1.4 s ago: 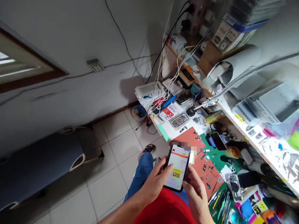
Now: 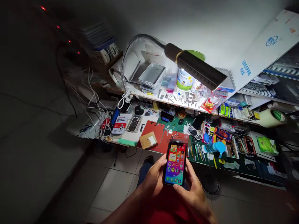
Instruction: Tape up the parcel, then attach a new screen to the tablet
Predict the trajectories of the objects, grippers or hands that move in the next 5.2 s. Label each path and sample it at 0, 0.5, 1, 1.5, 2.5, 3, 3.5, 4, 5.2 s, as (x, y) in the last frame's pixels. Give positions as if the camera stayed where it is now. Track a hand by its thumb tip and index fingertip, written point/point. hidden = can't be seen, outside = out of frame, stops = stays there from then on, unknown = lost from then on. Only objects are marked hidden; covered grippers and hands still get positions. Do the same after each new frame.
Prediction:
black smartphone: (175, 164) (177, 155) (181, 155) (182, 154) (184, 152) (184, 152) (184, 153) (184, 154) (188, 153)
left hand: (169, 159)/(177, 153) (172, 151)/(179, 148) (177, 150)/(184, 147) (179, 148)/(184, 146) (181, 147)/(186, 145) (182, 148)/(187, 145) (181, 149)/(186, 147) (182, 151)/(186, 148) (184, 154)/(189, 149)
right hand: (175, 182)/(183, 158) (177, 171)/(184, 153) (182, 171)/(188, 153) (183, 169)/(190, 152) (185, 166)/(191, 150) stops

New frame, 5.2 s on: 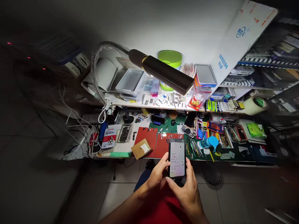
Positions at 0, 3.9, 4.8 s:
black smartphone: (177, 159) outside (238, 190)

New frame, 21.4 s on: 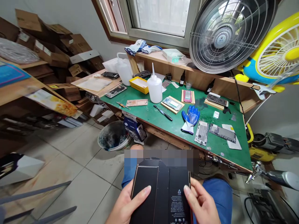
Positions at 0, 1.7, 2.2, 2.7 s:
opened tablet with exposed black battery: (161, 194) (162, 189) stops
right hand: (183, 191)/(176, 182) (186, 162)/(184, 166) (180, 161)/(183, 165) (186, 160)/(187, 156)

